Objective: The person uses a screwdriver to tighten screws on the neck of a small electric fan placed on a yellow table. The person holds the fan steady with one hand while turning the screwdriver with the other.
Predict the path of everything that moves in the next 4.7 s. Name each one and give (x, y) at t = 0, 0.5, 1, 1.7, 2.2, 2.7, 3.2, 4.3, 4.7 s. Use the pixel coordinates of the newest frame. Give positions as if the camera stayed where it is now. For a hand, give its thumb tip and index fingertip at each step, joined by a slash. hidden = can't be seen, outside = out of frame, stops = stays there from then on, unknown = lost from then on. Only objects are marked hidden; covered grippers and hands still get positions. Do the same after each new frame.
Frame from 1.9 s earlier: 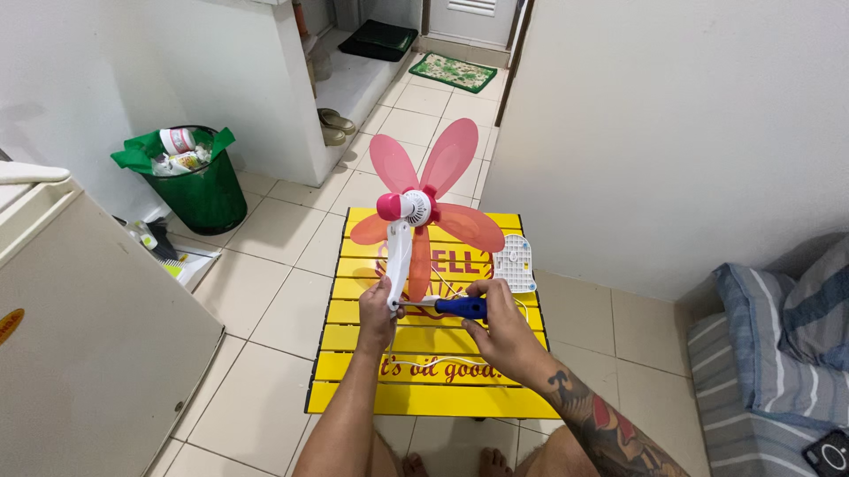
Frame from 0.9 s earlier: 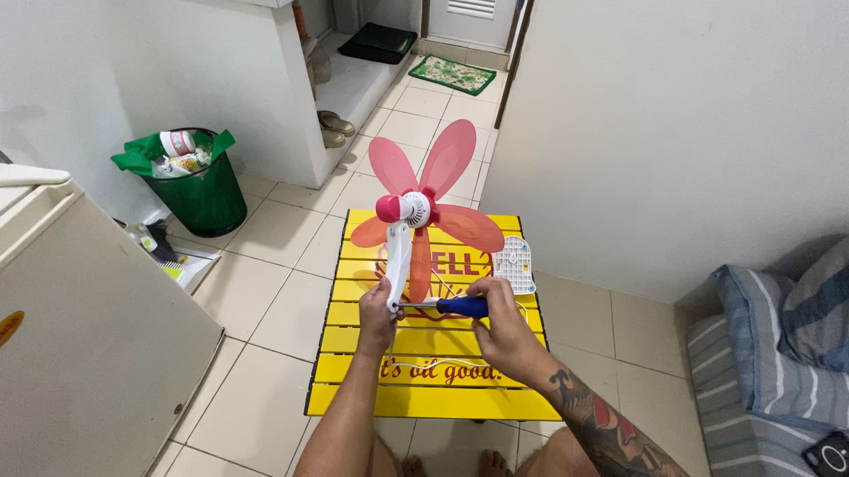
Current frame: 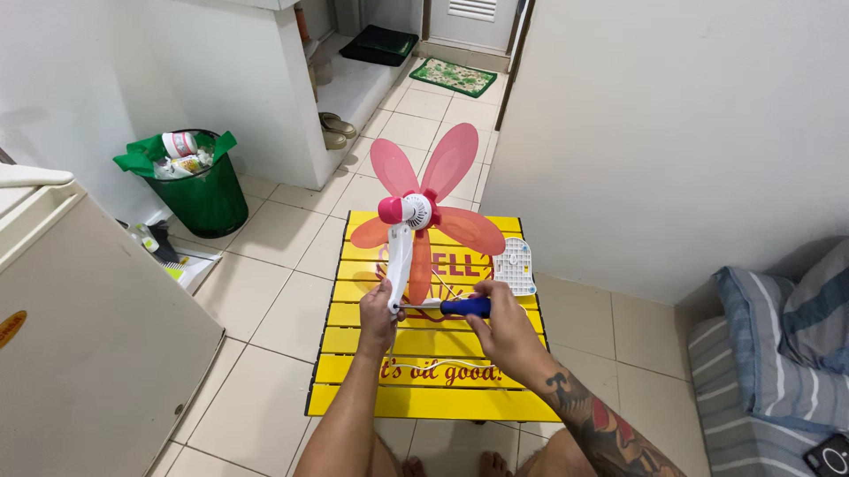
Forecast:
right hand: (466, 315)/(478, 285) (465, 319)/(479, 285) (464, 321)/(475, 291) (468, 314)/(489, 294) (470, 310)/(486, 292) (465, 322)/(475, 310) (469, 327)/(471, 304) (474, 314)/(477, 306) (478, 315)/(481, 308)

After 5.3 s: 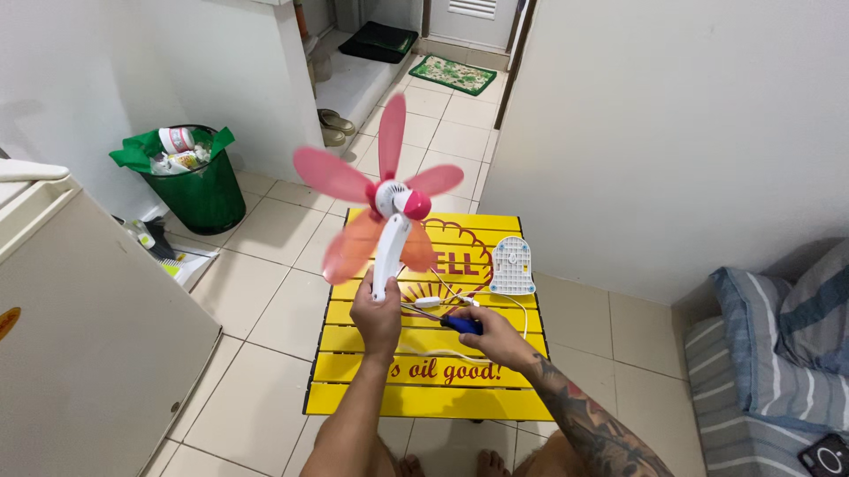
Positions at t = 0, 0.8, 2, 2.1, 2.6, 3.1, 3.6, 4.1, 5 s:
small white electric fan with pink blades: (395, 208) (422, 190) (414, 225) stops
blue-handled screwdriver: (451, 322) (449, 317) (443, 286) (443, 285) (450, 292) stops
left hand: (392, 278)/(376, 265) (407, 283)/(386, 266) (386, 278)/(399, 282) stops
right hand: (457, 339)/(452, 317) (454, 334)/(451, 313) (457, 284)/(473, 262) (454, 288)/(465, 259) (461, 292)/(483, 268) (478, 276)/(488, 276) (473, 283)/(488, 274) (464, 297)/(491, 271) (467, 304)/(479, 275)

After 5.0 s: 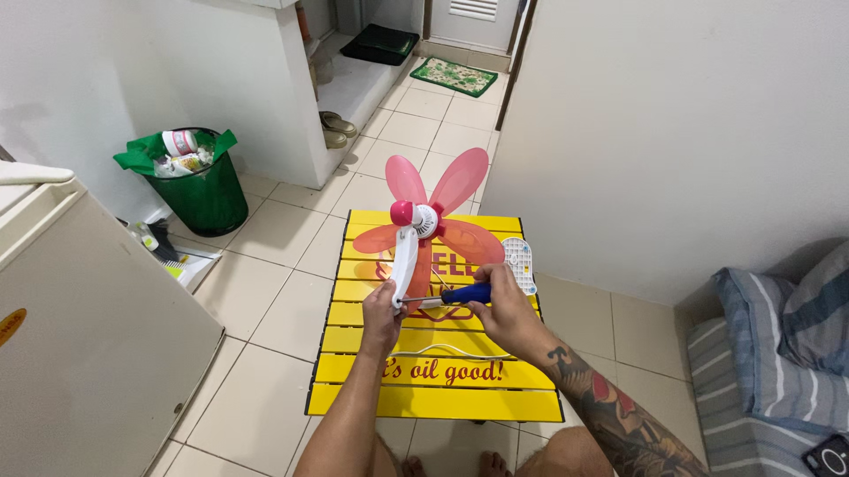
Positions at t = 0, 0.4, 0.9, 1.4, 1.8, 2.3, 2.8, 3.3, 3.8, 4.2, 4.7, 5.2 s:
right hand: (469, 304)/(480, 275) (477, 283)/(494, 272) (475, 286)/(485, 281) (476, 292)/(488, 278) (467, 298)/(487, 270) (470, 305)/(485, 274) (471, 310)/(483, 280) (468, 305)/(481, 277) (473, 304)/(487, 278) (479, 296)/(493, 283) (477, 299)/(492, 284) (473, 300)/(489, 276)

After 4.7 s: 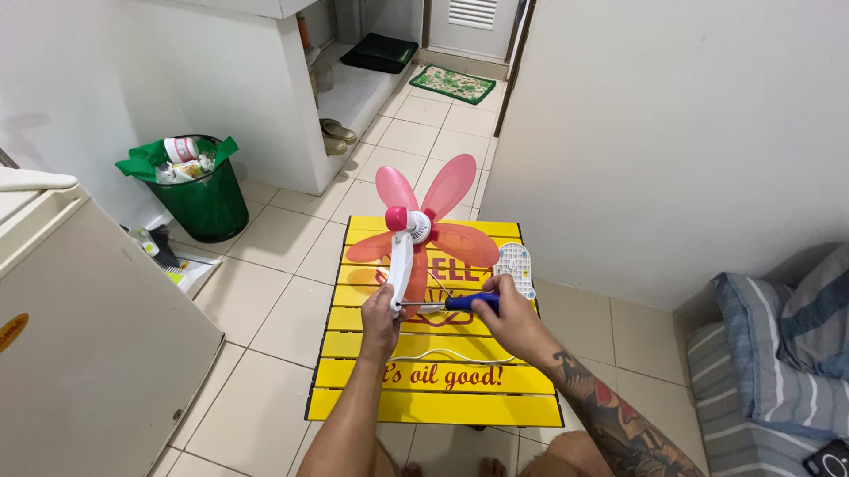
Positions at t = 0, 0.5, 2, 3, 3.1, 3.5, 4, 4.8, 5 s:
small white electric fan with pink blades: (411, 233) (413, 233) (414, 233) (414, 233) (411, 232) (398, 253) (418, 266) stops
blue-handled screwdriver: (456, 303) (457, 302) (458, 308) (460, 310) (461, 310) (464, 302) (443, 295) stops
left hand: (388, 285)/(399, 281) (388, 285)/(400, 282) (389, 285)/(401, 283) (388, 284)/(400, 282) (388, 284)/(400, 282) (395, 291)/(404, 288) (410, 303)/(423, 304) stops
right hand: (475, 302)/(490, 287) (471, 303)/(487, 279) (476, 303)/(487, 294) (480, 311)/(477, 303) (478, 316)/(478, 303) (475, 319)/(473, 315) (425, 302)/(420, 309) stops

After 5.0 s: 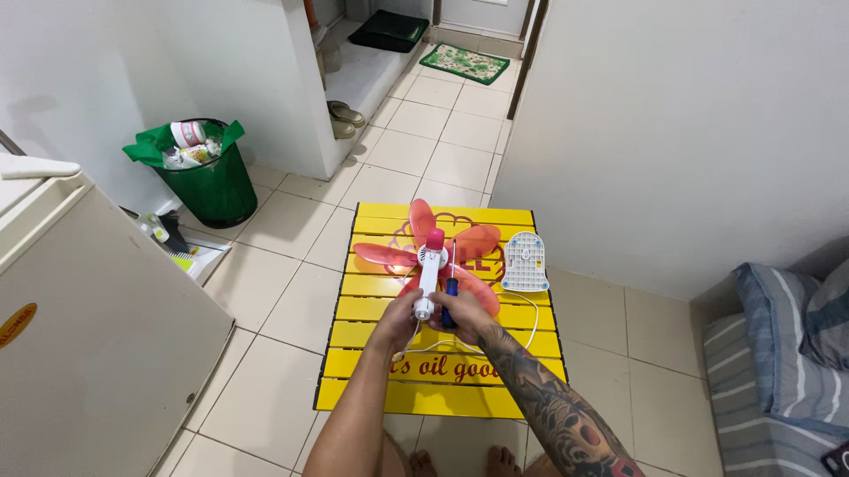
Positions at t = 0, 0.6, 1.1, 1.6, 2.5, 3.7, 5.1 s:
blue-handled screwdriver: (452, 284) (455, 289) (457, 286) (456, 287) (457, 286) (456, 285) (485, 321)
left hand: (419, 289)/(434, 296) (427, 299)/(430, 313) (427, 299)/(429, 314) (425, 299)/(429, 312) (430, 299)/(434, 309) (430, 296)/(438, 305) (413, 294)/(417, 306)
right hand: (430, 294)/(430, 302) (437, 301)/(437, 309) (439, 300)/(439, 308) (439, 302)/(437, 309) (439, 299)/(438, 303) (437, 301)/(440, 300) (496, 333)/(492, 325)

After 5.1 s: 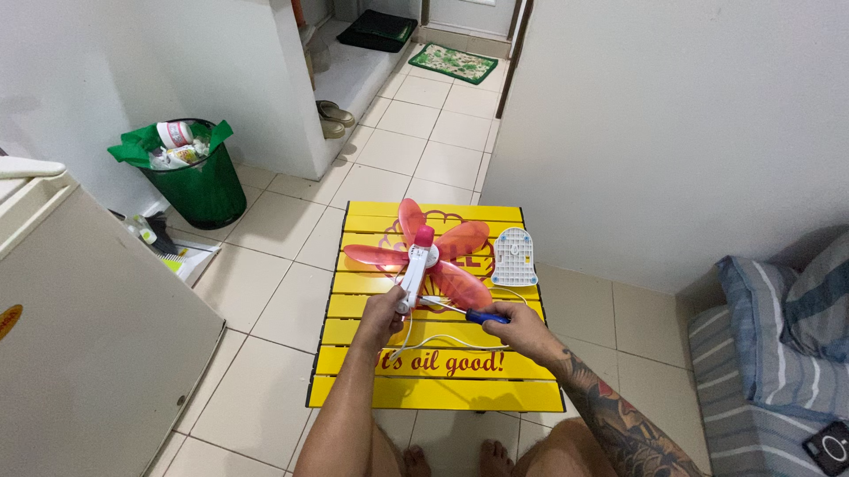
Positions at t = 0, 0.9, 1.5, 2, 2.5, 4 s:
right hand: (485, 327)/(481, 319) (482, 335)/(475, 317) (495, 307)/(498, 300) (499, 310)/(502, 302) (503, 298)/(499, 312) (503, 306)/(500, 307)

